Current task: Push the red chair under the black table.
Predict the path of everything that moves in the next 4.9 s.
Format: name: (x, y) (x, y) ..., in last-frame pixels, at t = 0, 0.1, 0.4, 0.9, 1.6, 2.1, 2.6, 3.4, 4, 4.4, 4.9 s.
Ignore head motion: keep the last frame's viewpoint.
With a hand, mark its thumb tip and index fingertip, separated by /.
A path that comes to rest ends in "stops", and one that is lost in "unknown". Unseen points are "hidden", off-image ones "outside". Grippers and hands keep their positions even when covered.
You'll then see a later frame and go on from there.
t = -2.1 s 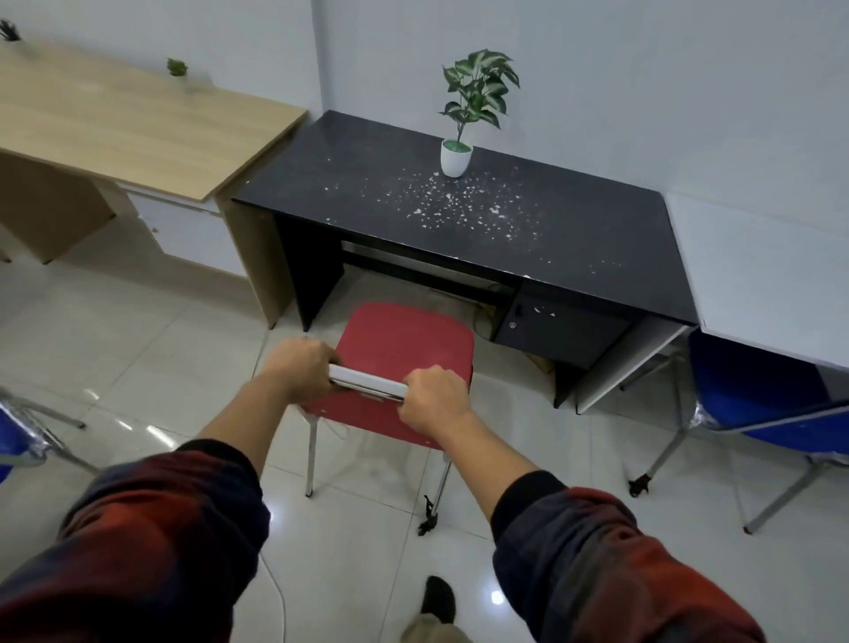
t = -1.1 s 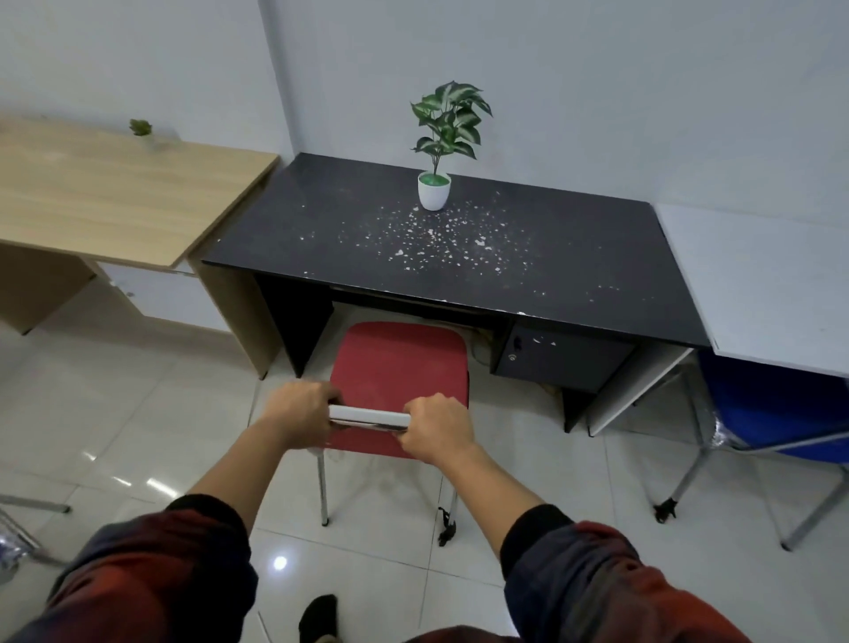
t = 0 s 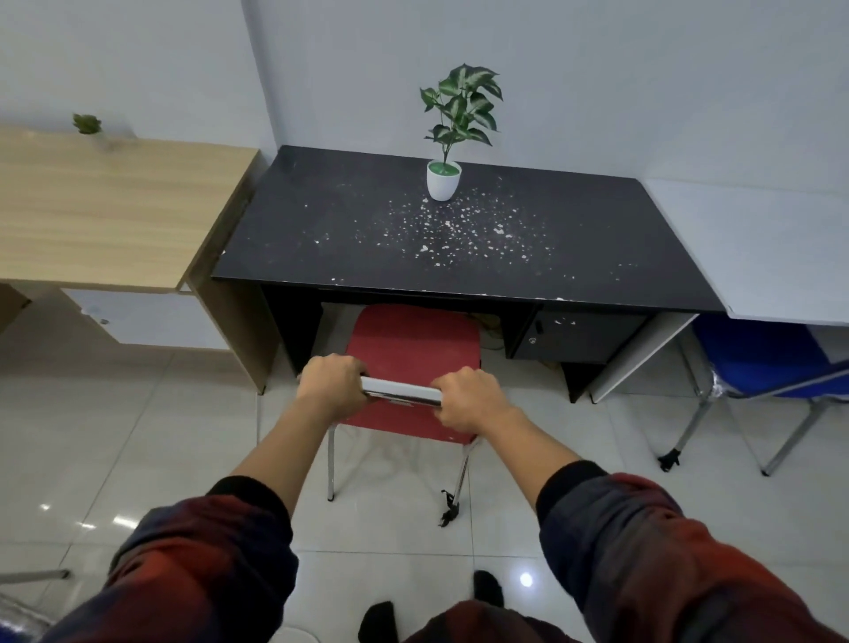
red padded chair with chrome frame: (409, 371) (419, 370) (423, 365) (420, 351) (422, 341) (429, 349) (418, 347) (423, 354) (423, 351) (420, 344) (426, 340)
left hand: (370, 389)/(362, 385) (385, 389)/(375, 385) (414, 385)/(407, 375) (390, 357)/(392, 349) (403, 343)/(405, 337) (409, 322)/(418, 319) (383, 319)/(396, 317) (412, 322)/(403, 319) (411, 314)/(406, 311) (403, 308)/(401, 301) (407, 298)/(401, 299)
right hand: (435, 402)/(431, 395) (449, 399)/(448, 394) (474, 386)/(473, 384) (460, 368)/(455, 363) (471, 351)/(467, 347) (482, 325)/(480, 324) (456, 324)/(453, 321) (467, 328)/(458, 325) (464, 321)/(456, 319) (466, 320)/(454, 315) (474, 308)/(463, 307)

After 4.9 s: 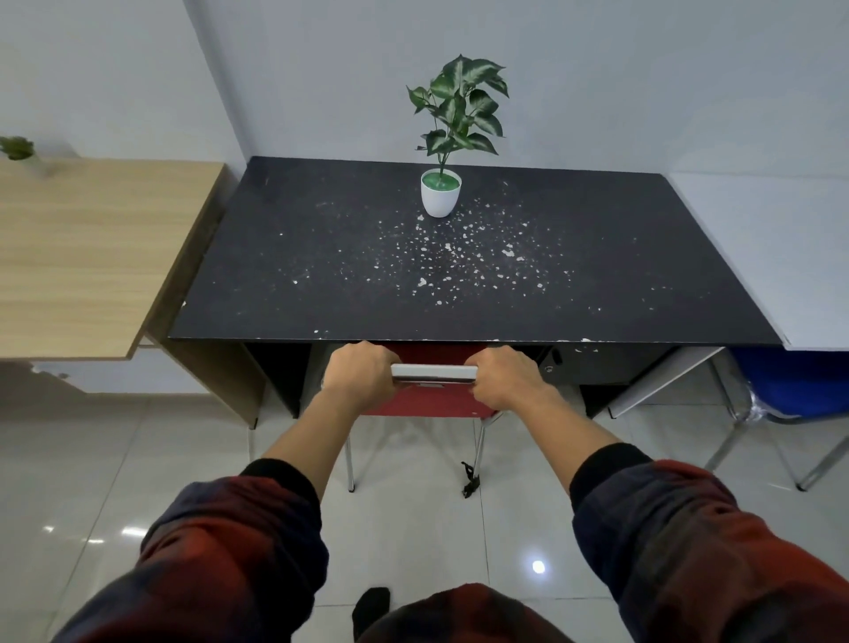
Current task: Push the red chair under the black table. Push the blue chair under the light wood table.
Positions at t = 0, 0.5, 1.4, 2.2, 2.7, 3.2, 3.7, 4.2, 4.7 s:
red padded chair with chrome frame: (424, 390) (421, 392) (426, 390) (444, 385) (423, 361) stops
left hand: (399, 377)/(392, 376) (393, 381)/(388, 371) (411, 411)/(393, 346) (410, 438)/(386, 364) (409, 560)/(397, 518) outside outside unknown
right hand: (483, 387)/(469, 385) (475, 398)/(471, 384) (451, 417)/(483, 351) (439, 440)/(476, 381) (477, 503)/(474, 490) outside outside outside unknown

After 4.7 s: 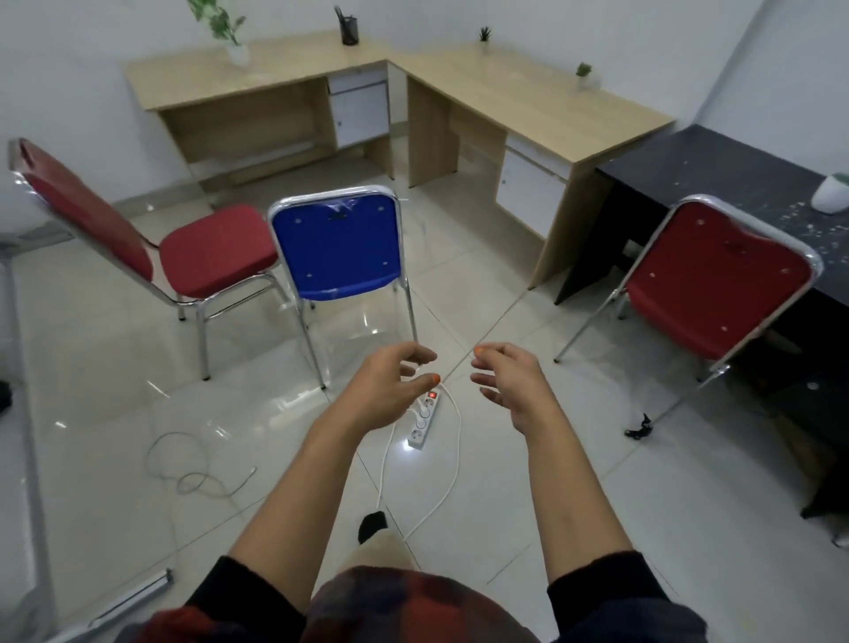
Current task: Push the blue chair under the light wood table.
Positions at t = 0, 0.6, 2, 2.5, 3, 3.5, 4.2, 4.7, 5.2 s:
blue padded chair with chrome frame: (342, 259) (342, 259) (339, 251) (346, 244) (358, 227) (351, 218) (368, 231) (380, 231) (393, 222)
left hand: (438, 373)/(436, 352) (342, 290)/(342, 274) (298, 231)/(293, 198) (312, 201)/(317, 191) (304, 156)/(313, 157) (290, 146)/(300, 144) (297, 173)/(308, 170) (319, 174)/(327, 171) (335, 148)/(341, 153)
right hand: (478, 350)/(474, 352) (367, 273)/(367, 273) (322, 211)/(326, 195) (340, 184)/(352, 180) (332, 161)/(350, 165) (318, 146)/(338, 150) (324, 177)/(343, 183) (352, 183)/(360, 184) (365, 155)/(374, 157)

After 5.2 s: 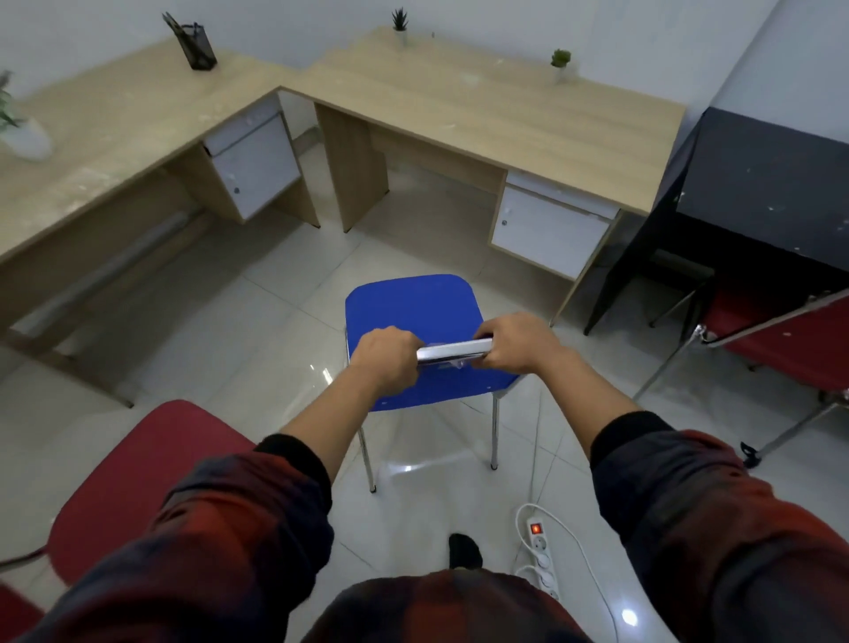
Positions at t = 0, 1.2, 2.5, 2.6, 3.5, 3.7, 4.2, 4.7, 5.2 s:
blue padded chair with chrome frame: (424, 345) (428, 291) (359, 236) (354, 238) (349, 208) (355, 198) (367, 171) (361, 155) (342, 139)
left hand: (412, 362)/(418, 359) (400, 281)/(396, 272) (363, 249)/(360, 247) (363, 259)/(360, 259) (336, 221)/(340, 217) (342, 212)/(345, 207) (351, 182)/(353, 179) (340, 160)/(343, 160) (326, 147)/(332, 146)
right hand: (470, 358)/(476, 348) (447, 275)/(461, 267) (404, 245)/(417, 238) (402, 256)/(415, 249) (374, 222)/(384, 220) (378, 212)/(387, 210) (385, 182)/(393, 182) (375, 168)/(382, 166) (356, 156)/(371, 159)

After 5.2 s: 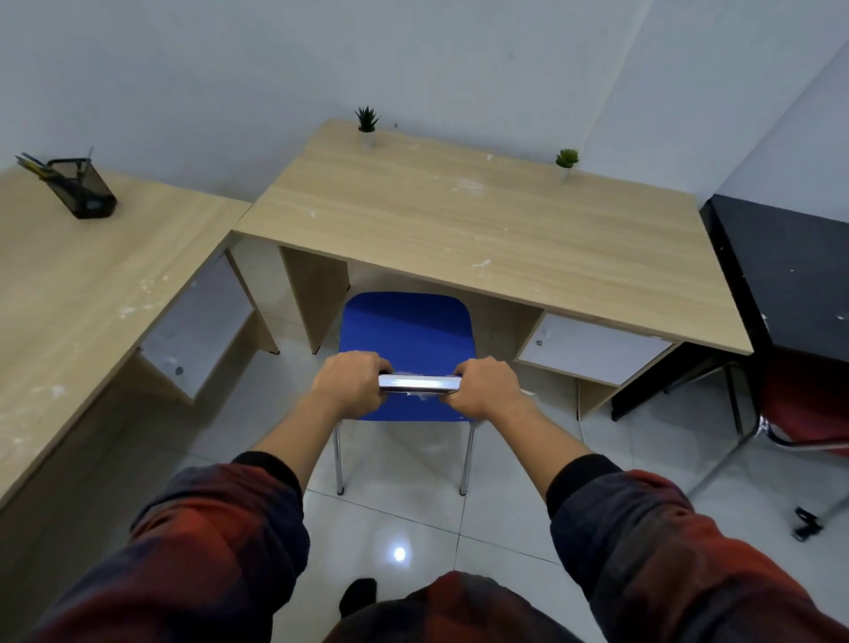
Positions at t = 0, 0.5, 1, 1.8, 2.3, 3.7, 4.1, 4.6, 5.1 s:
blue padded chair with chrome frame: (409, 363) (397, 360) (409, 349) (430, 329) (434, 327) (414, 313) (408, 318) (409, 308) (410, 307)
left hand: (391, 384)/(393, 374) (368, 379)/(376, 370) (384, 365)/(394, 358) (418, 331)/(417, 320) (423, 308)/(427, 304) (395, 284)/(395, 283) (385, 290)/(387, 291) (389, 278)/(392, 276) (392, 272)/(392, 269)
right hand: (440, 390)/(452, 381) (431, 393)/(436, 381) (460, 379)/(454, 368) (459, 332)/(461, 323) (458, 314)/(475, 315) (438, 302)/(441, 292) (428, 305)/(433, 298) (430, 291)/(435, 285) (425, 288)/(433, 282)

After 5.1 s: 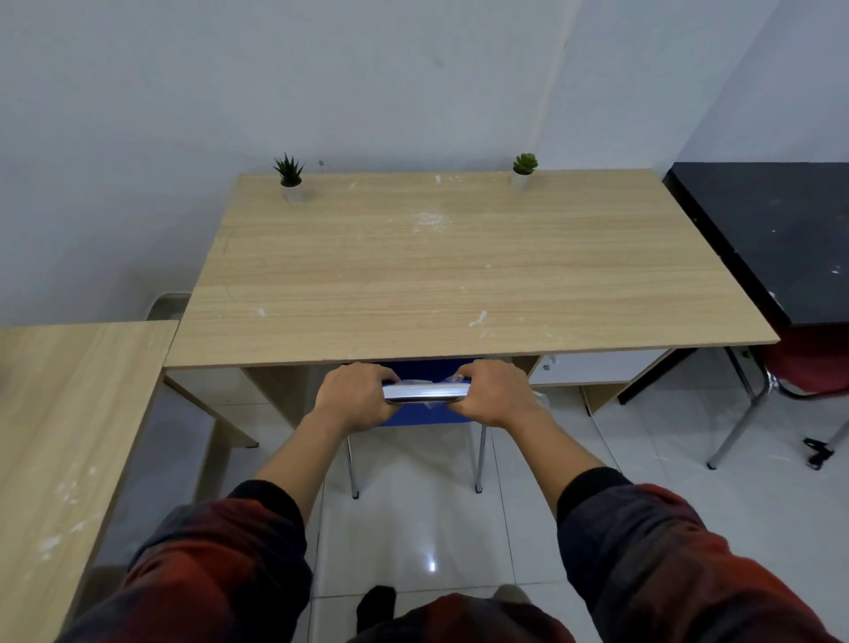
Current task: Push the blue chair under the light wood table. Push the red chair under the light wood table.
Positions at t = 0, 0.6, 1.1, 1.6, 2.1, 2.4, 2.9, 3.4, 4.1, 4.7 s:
blue padded chair with chrome frame: (422, 400) (427, 412) (474, 430) (474, 430) (474, 430) (474, 430) (474, 430) hidden hidden hidden
left hand: (405, 392)/(400, 382) (443, 456)/(402, 391) (517, 538)/(479, 505) outside unknown
right hand: (451, 399)/(453, 382) (470, 436)/(470, 373) (533, 483)/(525, 484) outside unknown

